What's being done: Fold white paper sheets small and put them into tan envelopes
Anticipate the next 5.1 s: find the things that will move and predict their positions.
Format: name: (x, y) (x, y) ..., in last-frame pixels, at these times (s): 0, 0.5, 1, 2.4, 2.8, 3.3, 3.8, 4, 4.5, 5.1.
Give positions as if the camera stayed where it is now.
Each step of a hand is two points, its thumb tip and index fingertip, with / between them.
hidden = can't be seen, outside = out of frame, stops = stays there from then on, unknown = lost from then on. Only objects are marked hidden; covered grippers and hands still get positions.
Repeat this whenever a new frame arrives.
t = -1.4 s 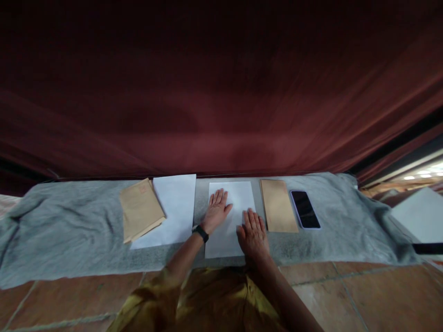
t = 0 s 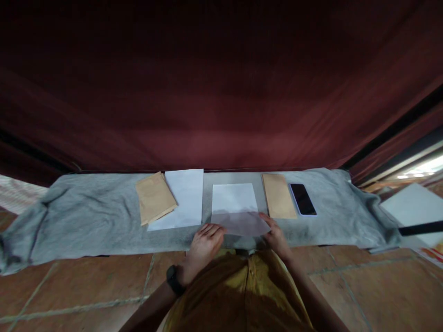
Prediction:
left hand: (221, 236)/(228, 234) (213, 219)/(210, 207) (215, 219)/(214, 205) (233, 207)/(228, 196) (231, 205)/(225, 194) (226, 207)/(224, 196) (228, 206)/(222, 196) (239, 208)/(237, 197) (222, 211)/(216, 200) (222, 207)/(218, 204)
right hand: (264, 230)/(257, 216) (256, 211)/(253, 212) (257, 213)/(256, 205) (241, 205)/(241, 194) (240, 205)/(241, 194) (232, 207)/(231, 196) (241, 206)/(244, 195) (243, 207)/(244, 195) (241, 207)/(244, 196) (232, 224)/(233, 209)

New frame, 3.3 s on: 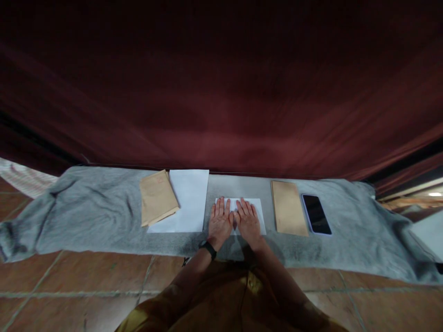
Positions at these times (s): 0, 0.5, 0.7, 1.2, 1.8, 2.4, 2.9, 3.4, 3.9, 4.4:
white paper sheet: (238, 216) (238, 215) (238, 216) (238, 216) (239, 215) (245, 207) (242, 213) stops
left hand: (230, 214)/(229, 201) (232, 213)/(227, 201) (244, 217)/(243, 204) (225, 218)/(220, 205) (225, 216)/(221, 211) (227, 216)/(219, 204) (222, 206)/(224, 188) (239, 216)/(242, 203) (235, 216)/(231, 202) (234, 210)/(231, 197)
right hand: (236, 214)/(236, 203) (246, 215)/(250, 202) (248, 215)/(250, 202) (246, 216)/(250, 203) (235, 234)/(237, 217) (257, 211)/(254, 208) (248, 240)/(243, 239) (244, 215)/(241, 204) (245, 213)/(246, 202) (244, 218)/(243, 206)

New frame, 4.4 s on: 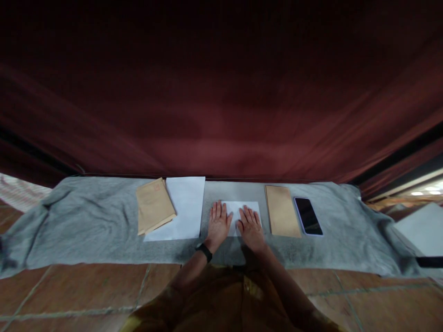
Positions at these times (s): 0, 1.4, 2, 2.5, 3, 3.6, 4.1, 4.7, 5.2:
white paper sheet: (237, 218) (239, 227) (242, 208) (240, 211) (243, 215) (238, 221) stops
left hand: (230, 215)/(227, 203) (231, 216)/(227, 217) (229, 204)/(226, 205) (228, 210)/(224, 217) (227, 222)/(227, 223) (222, 233)/(225, 234) (222, 228)/(222, 230) (236, 232)/(240, 217) (229, 226)/(225, 212)
right hand: (240, 223)/(239, 211) (256, 233)/(253, 229) (262, 214)/(258, 211) (259, 218)/(255, 215) (257, 226)/(256, 221) (255, 232)/(253, 228) (253, 227)/(253, 218) (240, 226)/(238, 215) (246, 225)/(249, 212)

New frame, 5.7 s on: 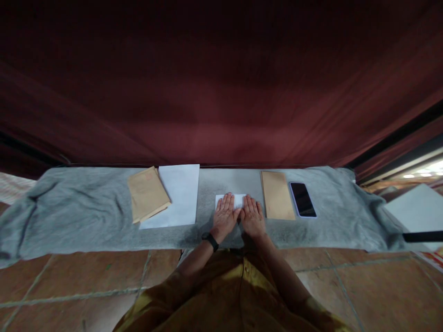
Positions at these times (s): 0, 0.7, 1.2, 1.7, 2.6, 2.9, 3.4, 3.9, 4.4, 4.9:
left hand: (237, 210)/(233, 198) (226, 211)/(221, 198) (227, 220)/(231, 210) (227, 217)/(234, 212) (217, 210)/(220, 196) (216, 206)/(220, 192) (236, 219)/(237, 206) (231, 219)/(234, 205) (229, 211)/(226, 198) (228, 214)/(229, 199)
right hand: (244, 211)/(244, 199) (238, 211)/(243, 198) (241, 212)/(246, 198) (237, 219)/(233, 207) (247, 210)/(247, 212) (248, 211)/(247, 220) (250, 215)/(251, 219) (230, 215)/(233, 203) (239, 214)/(245, 201) (233, 212)/(235, 200)

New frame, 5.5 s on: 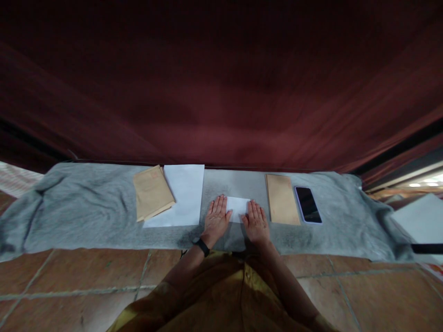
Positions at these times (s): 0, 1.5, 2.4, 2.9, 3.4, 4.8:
left hand: (229, 213)/(226, 199) (235, 219)/(234, 205) (229, 228)/(229, 214) (225, 220)/(231, 216) unknown
right hand: (244, 217)/(249, 203) (244, 216)/(249, 203) (242, 231)/(247, 215) (248, 226)/(247, 215) (254, 203)/(254, 206) (246, 217)/(250, 203)

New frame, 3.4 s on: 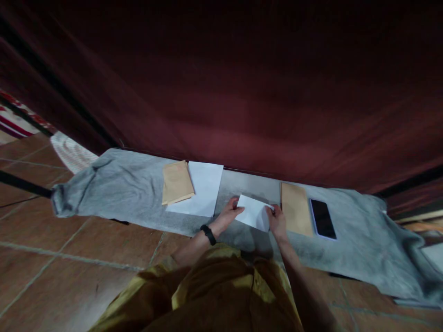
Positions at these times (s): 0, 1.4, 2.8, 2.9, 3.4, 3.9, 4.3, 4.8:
right hand: (268, 205)/(267, 209) (258, 217)/(264, 205) (256, 220)/(260, 208) (256, 220)/(260, 208) (249, 222)/(258, 206) unknown

